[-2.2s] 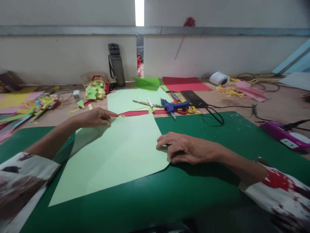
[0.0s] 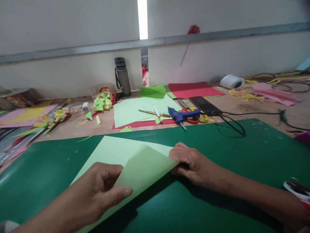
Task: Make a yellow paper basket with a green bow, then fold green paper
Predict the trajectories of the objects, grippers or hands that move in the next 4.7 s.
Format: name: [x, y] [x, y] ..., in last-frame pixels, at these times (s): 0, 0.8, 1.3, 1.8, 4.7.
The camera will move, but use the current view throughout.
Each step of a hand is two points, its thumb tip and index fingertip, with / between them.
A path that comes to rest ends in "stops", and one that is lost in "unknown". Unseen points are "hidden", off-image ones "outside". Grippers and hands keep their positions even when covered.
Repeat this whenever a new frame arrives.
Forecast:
light green paper sheet: [127, 176] [132, 167] [135, 167] [132, 168] [137, 165]
left hand: [135, 186]/[124, 200] [128, 161]/[123, 170] [130, 162]/[124, 170] [124, 164]/[130, 157] unknown
right hand: [171, 169]/[177, 176] [176, 159]/[168, 142] [179, 162]/[171, 152] [177, 156]/[176, 162] [186, 188]/[173, 177]

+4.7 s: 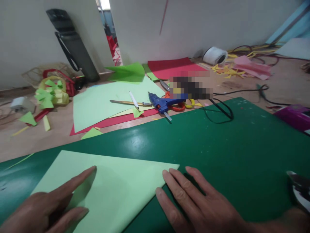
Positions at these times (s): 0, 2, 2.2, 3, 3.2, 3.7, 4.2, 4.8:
light green paper sheet: [104, 194] [104, 200] [95, 200] [72, 217] [72, 207] [75, 208] [69, 218] [77, 214]

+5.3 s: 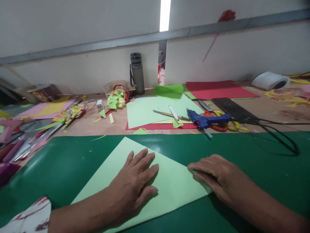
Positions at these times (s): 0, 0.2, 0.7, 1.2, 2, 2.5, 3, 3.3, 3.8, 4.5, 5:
left hand: [154, 188]/[160, 169] [153, 188]/[159, 169] [152, 187]/[158, 173] [153, 188]/[158, 170] [151, 186]/[158, 167] [151, 186]/[157, 168] [152, 188]/[158, 168] [171, 212]/[173, 174] outside/[181, 187] outside/[196, 204] outside/[193, 207]
right hand: [192, 172]/[189, 174] [192, 172]/[189, 175] [191, 171]/[185, 169] [177, 163]/[175, 169] [178, 165]/[173, 166] [179, 166]/[173, 166] [180, 166]/[176, 170] [185, 173]/[177, 164] [182, 231]/[181, 189] outside/[225, 198] outside/[190, 194]

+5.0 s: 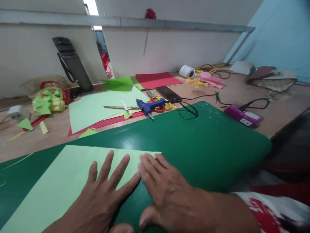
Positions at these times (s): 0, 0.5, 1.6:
light green paper sheet: [77, 184] [68, 189] [74, 190]
left hand: outside/[140, 177] [137, 226]/[140, 170] [130, 198]/[135, 166]
right hand: [135, 226]/[138, 169] [158, 152]/[153, 145] [152, 143]/[146, 141]

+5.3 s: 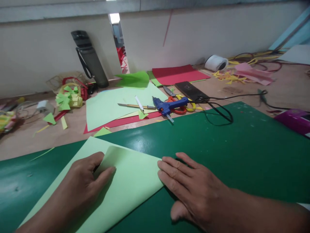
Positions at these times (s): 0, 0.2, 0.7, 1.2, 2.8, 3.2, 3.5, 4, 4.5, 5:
right hand: [168, 219]/[158, 178] [169, 210]/[158, 179] [168, 205]/[159, 178] [168, 199]/[158, 178] [95, 217]/[118, 163] outside/[149, 171] outside/[165, 174] [195, 218]/[196, 173] [141, 200]/[133, 166] [147, 192]/[137, 167]

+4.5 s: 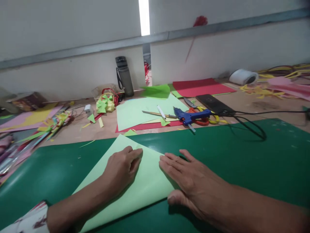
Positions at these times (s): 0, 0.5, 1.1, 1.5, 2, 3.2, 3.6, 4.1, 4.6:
light green paper sheet: [133, 178] [138, 177] [138, 177] [138, 179] [139, 179] [127, 178] [127, 176] [122, 179] [129, 174]
left hand: [138, 157]/[142, 155] [137, 158]/[140, 157] [137, 158]/[141, 154] [137, 157]/[141, 153] [138, 156]/[141, 148] [146, 186]/[154, 162] [151, 192]/[153, 161] [154, 193]/[153, 159] [162, 200]/[148, 155]
right hand: [166, 197]/[158, 166] [170, 193]/[161, 168] [170, 192]/[160, 168] [169, 193]/[160, 169] [170, 191]/[160, 170] outside/[148, 179] outside/[188, 180] [216, 185]/[205, 161] [151, 172]/[144, 154]

